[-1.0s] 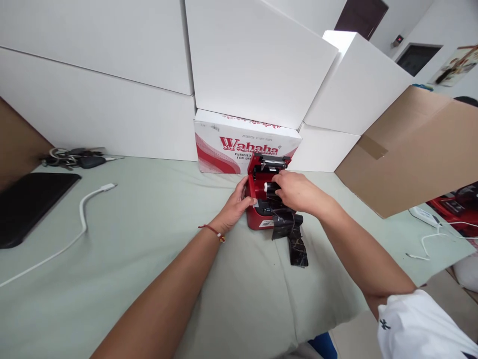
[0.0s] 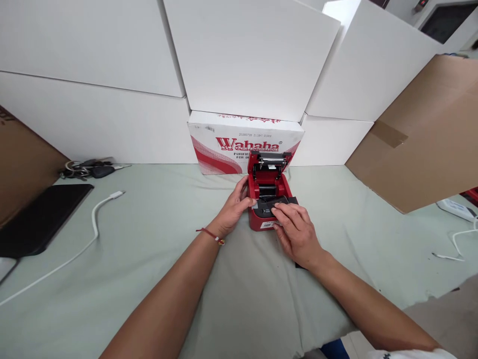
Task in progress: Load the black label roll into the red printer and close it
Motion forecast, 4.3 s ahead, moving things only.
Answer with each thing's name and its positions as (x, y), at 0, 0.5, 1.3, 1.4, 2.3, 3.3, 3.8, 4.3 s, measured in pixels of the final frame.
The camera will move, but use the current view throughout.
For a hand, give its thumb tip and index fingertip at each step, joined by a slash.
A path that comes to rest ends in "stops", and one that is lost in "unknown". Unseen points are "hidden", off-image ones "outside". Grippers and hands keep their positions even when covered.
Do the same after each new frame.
black label roll: (267, 191) (271, 192) hidden hidden (270, 192) (324, 228) (323, 234) (323, 234)
black label roll: (294, 202) (294, 202) (294, 202) (294, 202) (294, 202) (294, 202) (307, 215) (273, 196)
left hand: (255, 199)/(252, 174) (250, 144)/(256, 143) (260, 195)/(263, 193) (259, 200)/(262, 189) (256, 200)/(250, 173) stops
right hand: (277, 224)/(267, 209) (280, 223)/(265, 212) (282, 230)/(269, 217) (283, 229)/(269, 217) (279, 191)/(273, 198) (321, 218)/(317, 216) (306, 215)/(293, 211) (271, 190)/(267, 186)

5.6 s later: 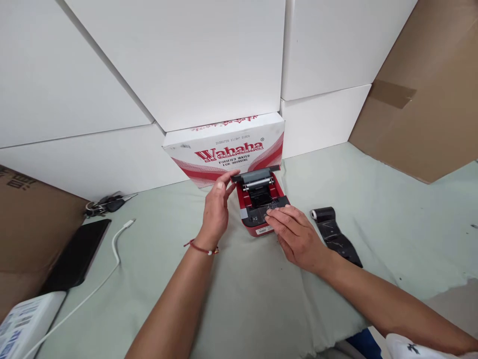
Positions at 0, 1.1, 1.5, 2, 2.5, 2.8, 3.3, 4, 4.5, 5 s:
black label roll: (326, 219) (326, 219) (326, 219) (326, 219) (326, 219) (326, 219) (326, 219) (329, 218) (305, 213) (264, 206)
black label roll: (259, 194) (257, 196) (256, 197) (263, 197) (265, 196) (264, 195) (299, 223) (300, 228) stops
left hand: (220, 180)/(237, 171) (247, 209)/(232, 176) (247, 209)/(242, 181) stops
right hand: (280, 230)/(259, 218) (280, 229)/(263, 219) (275, 232)/(262, 222) (263, 192)/(258, 188) (263, 196)/(262, 190) (266, 196)/(262, 191) (300, 213)/(297, 211) (327, 212)/(319, 206) (303, 209)/(293, 201) (262, 193)/(255, 189)

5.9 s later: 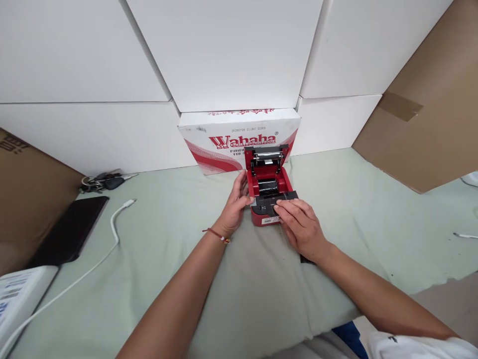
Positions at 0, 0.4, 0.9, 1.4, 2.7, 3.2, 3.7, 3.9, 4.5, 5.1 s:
black label roll: (267, 187) (273, 187) hidden hidden (268, 193) (333, 210) (325, 216) stops
black label roll: (305, 257) (305, 257) (305, 257) (305, 257) (305, 257) (305, 257) (300, 226) (296, 222) (267, 195) (268, 190)
left hand: (252, 196)/(247, 169) (246, 152)/(251, 147) (252, 192)/(260, 197) (254, 200)/(240, 162) (255, 200)/(249, 170) (255, 198)/(249, 169) (255, 198)/(249, 169) (255, 198)/(249, 169) (256, 197)/(251, 170) (251, 196)/(249, 173)
right hand: (285, 218)/(271, 206) (288, 222)/(275, 205) (289, 226)/(274, 225) (290, 224)/(275, 229) (268, 191)/(264, 187) (320, 196)/(318, 185) (304, 220)/(293, 213) (299, 213)/(285, 210) (266, 184)/(262, 182) (275, 218)/(260, 210)

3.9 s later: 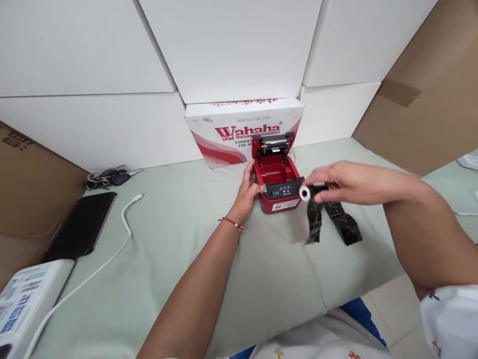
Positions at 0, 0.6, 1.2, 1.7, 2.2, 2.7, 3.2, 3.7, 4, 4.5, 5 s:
black label roll: (338, 214) (338, 214) (338, 214) (338, 214) (338, 214) (338, 214) (338, 214) (338, 214) (338, 214) (338, 214) (339, 196)
black label roll: (313, 195) (278, 181) (277, 175) (281, 173) (281, 173) (280, 172) (280, 172) (277, 177) (309, 161) (308, 182) (308, 182)
left hand: (263, 186)/(255, 160) (264, 186)/(257, 161) (260, 184)/(256, 163) (250, 149)/(255, 143) (263, 175)/(268, 177) (268, 187)/(251, 155) (264, 185)/(257, 160) unknown
right hand: (309, 196)/(295, 195) (273, 174)/(268, 172) (285, 203)/(271, 196) (288, 205)/(273, 198) (292, 207)/(275, 201) (292, 206)/(277, 198) (294, 181)/(284, 176) (278, 179)/(274, 175) (308, 165)/(303, 158) (318, 178)/(311, 174) (334, 195)/(323, 192)

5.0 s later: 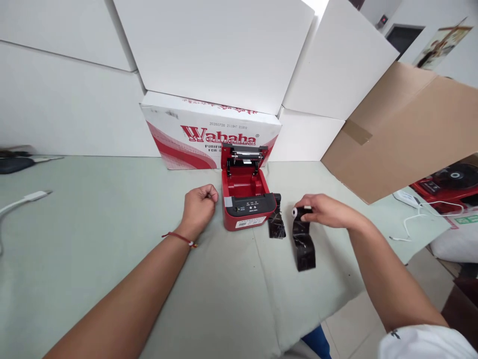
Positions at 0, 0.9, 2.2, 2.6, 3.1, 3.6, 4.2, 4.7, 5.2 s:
black label roll: (302, 218) (249, 187) (242, 188) hidden hidden hidden (244, 190) (256, 181) (297, 209)
left hand: (208, 205)/(213, 202) (214, 203)/(218, 201) (212, 136)/(226, 144) (217, 178)/(234, 187) (233, 199)/(235, 191) (229, 202)/(215, 158) (229, 201)/(218, 165) (228, 199)/(225, 170) (228, 199)/(225, 171)
right hand: (300, 214)/(290, 209) (251, 183)/(244, 180) (257, 224)/(238, 213) (257, 227)/(242, 213) (258, 225)/(243, 214) (257, 225)/(243, 212) (247, 184)/(244, 183) (267, 182)/(257, 176) (299, 203)/(294, 201)

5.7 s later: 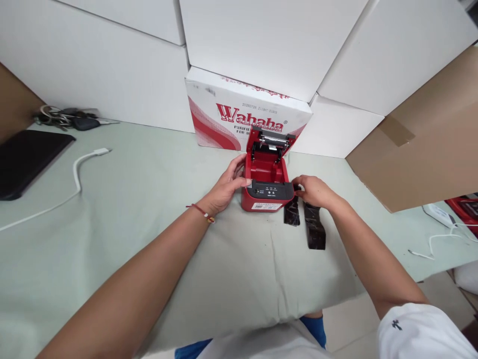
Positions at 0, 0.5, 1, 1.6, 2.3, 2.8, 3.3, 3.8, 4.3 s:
black label roll: (292, 195) (272, 175) (263, 173) (274, 171) (281, 173) (275, 172) (268, 171) (261, 170) (272, 162)
left hand: (251, 180)/(251, 153) (251, 181)/(250, 154) (252, 181)/(250, 155) (249, 170)/(245, 151) (244, 138)/(257, 143) (257, 175)/(261, 174) (253, 183)/(243, 146) (252, 179)/(252, 153) (252, 178)/(252, 153)
right hand: (297, 192)/(289, 186) (284, 175)/(277, 170) (270, 170)/(264, 166) (274, 207)/(267, 193) (276, 212)/(263, 196) (278, 211)/(268, 196) (278, 211)/(269, 193) (275, 172)/(269, 177) (280, 170)/(275, 165)

